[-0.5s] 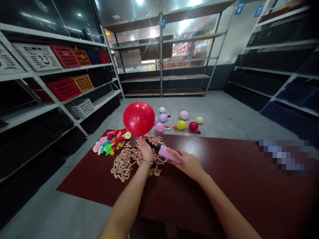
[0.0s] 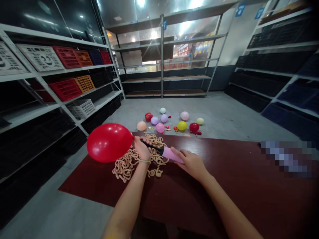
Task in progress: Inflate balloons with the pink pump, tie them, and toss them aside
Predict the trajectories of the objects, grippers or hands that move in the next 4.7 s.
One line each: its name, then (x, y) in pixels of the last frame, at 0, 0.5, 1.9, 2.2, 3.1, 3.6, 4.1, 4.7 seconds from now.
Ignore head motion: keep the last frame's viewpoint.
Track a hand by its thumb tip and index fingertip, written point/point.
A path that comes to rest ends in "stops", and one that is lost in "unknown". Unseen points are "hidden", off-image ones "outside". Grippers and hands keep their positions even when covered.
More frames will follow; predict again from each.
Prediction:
large red balloon: (109, 143) (112, 132) (136, 126) (133, 128) (136, 128) (134, 128) (124, 124) (148, 117)
pink hand pump: (169, 153) (172, 152) (173, 162) (168, 159) (182, 166) (172, 159) (182, 155) (174, 159)
left hand: (138, 136)/(141, 139) (137, 135)/(140, 138) (145, 135)/(146, 139) (150, 135)/(151, 141) (148, 136)/(150, 140) (150, 136)/(152, 141) (137, 133)/(140, 136) (160, 137)/(161, 143)
right hand: (177, 161)/(172, 148) (180, 159)/(175, 147) (179, 172)/(172, 153) (172, 169)/(169, 151) (187, 174)/(179, 155) (176, 169)/(171, 150) (190, 167)/(183, 148) (182, 165)/(174, 153)

